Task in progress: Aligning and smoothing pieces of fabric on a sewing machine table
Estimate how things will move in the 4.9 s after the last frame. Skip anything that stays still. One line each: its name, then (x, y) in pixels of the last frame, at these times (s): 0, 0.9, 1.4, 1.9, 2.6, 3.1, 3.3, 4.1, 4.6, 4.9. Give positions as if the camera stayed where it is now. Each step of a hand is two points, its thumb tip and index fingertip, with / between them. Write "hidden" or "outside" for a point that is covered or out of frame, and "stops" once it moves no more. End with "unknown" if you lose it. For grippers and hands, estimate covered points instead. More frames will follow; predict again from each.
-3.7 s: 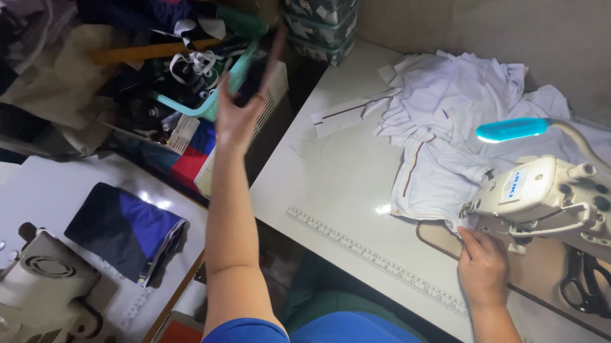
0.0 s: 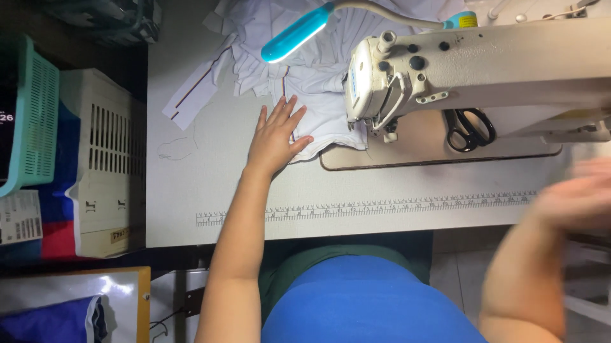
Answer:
white fabric panel with striped trim: (317, 114) (305, 162) stops
left hand: (311, 140)/(305, 109) (314, 156)/(306, 127) (315, 152)/(309, 124) (322, 160)/(308, 125) (320, 162)/(303, 126) (300, 156)/(280, 123) unknown

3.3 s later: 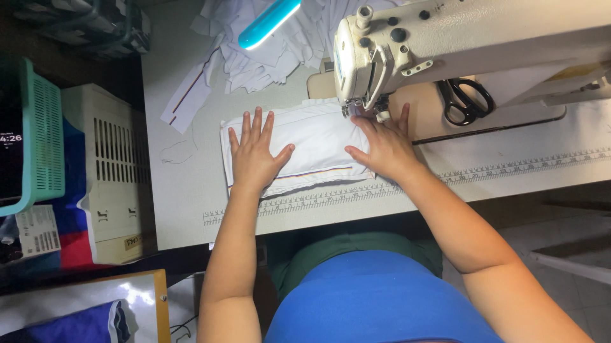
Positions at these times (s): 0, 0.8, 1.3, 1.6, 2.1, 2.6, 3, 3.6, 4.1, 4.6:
right hand: (349, 149)/(353, 118) (365, 143)/(379, 133) (365, 149)/(374, 134) (365, 157)/(362, 145) (365, 157)/(361, 148) (365, 156)/(359, 147) (361, 150)/(360, 136) (369, 147)/(365, 135) stops

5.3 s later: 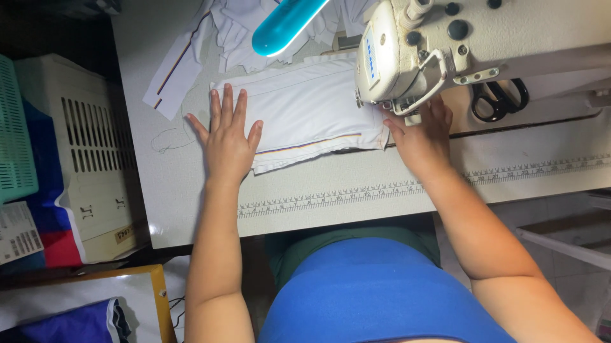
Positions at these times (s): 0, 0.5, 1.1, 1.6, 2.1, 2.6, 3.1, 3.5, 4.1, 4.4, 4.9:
white fabric panel with striped trim: (301, 111) (298, 101) (298, 99) (298, 102) (322, 155) (339, 156) (345, 157) (352, 162) stops
left hand: (261, 121)/(243, 92) (258, 110)/(241, 82) (258, 110)/(240, 82) (257, 114)/(238, 86) (299, 156)/(291, 142) (347, 126)/(346, 103) (352, 120)/(337, 86) (356, 126)/(337, 91) (356, 127)/(338, 92) (357, 127)/(337, 92) (322, 182)/(313, 150)
right hand: (387, 123)/(384, 113) (380, 107)/(405, 91) (369, 131)/(370, 119) (367, 128)/(368, 126) (375, 126)/(382, 109) (366, 129)/(375, 98) (370, 129)/(375, 99) (375, 132)/(375, 98) (376, 133)/(377, 100) (378, 133)/(378, 98) (393, 192)/(404, 186)

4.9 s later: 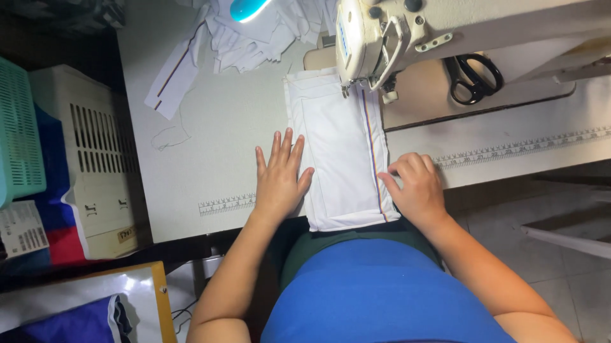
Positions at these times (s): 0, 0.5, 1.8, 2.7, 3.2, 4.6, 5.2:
white fabric panel with striped trim: (340, 151) (341, 150) (341, 145) (340, 145) (340, 145) (340, 145) (338, 136)
left hand: (312, 168)/(302, 138) (305, 137)/(299, 113) (326, 118)/(315, 87) (331, 140)/(320, 111) (328, 142)/(319, 110) unknown
right hand: (381, 176)/(391, 170) (385, 203)/(383, 173) (387, 206)/(381, 179) (368, 146)/(367, 113) (369, 145)/(367, 113) (373, 142)/(367, 112) (372, 134)/(365, 104)

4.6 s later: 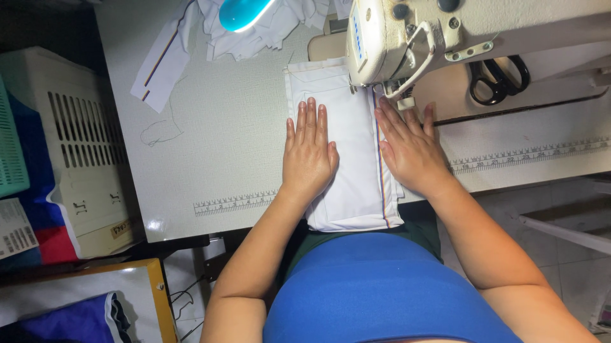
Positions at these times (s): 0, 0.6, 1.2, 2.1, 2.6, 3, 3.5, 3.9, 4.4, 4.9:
white fabric panel with striped trim: (345, 146) (343, 135) (339, 117) (337, 97) (333, 89) (331, 82) (328, 74) (328, 67) (330, 60) (332, 57)
right hand: (382, 144)/(376, 110) (381, 135)/(375, 101) (368, 131)/(371, 94) (369, 106)/(368, 82) (364, 131)/(370, 92) (369, 120)/(371, 90) (370, 107)/(366, 83) (403, 88)/(371, 91) (409, 77)/(377, 84) (368, 88)/(363, 73)

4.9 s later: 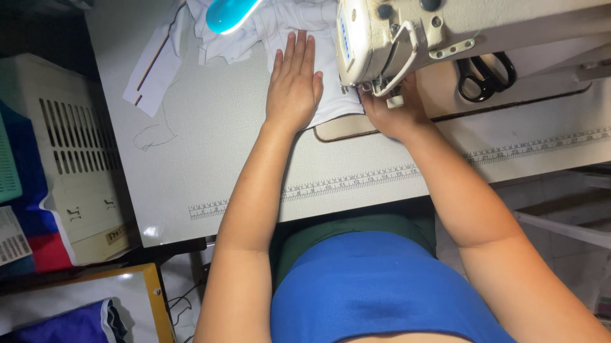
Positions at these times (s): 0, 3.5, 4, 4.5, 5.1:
white fabric panel with striped trim: (323, 61) (316, 65) (318, 63) (316, 62) (293, 111)
left hand: (318, 73)/(310, 38) (317, 72)/(307, 38) (317, 69)/(307, 35) (317, 72)/(306, 37) (320, 104)/(303, 112)

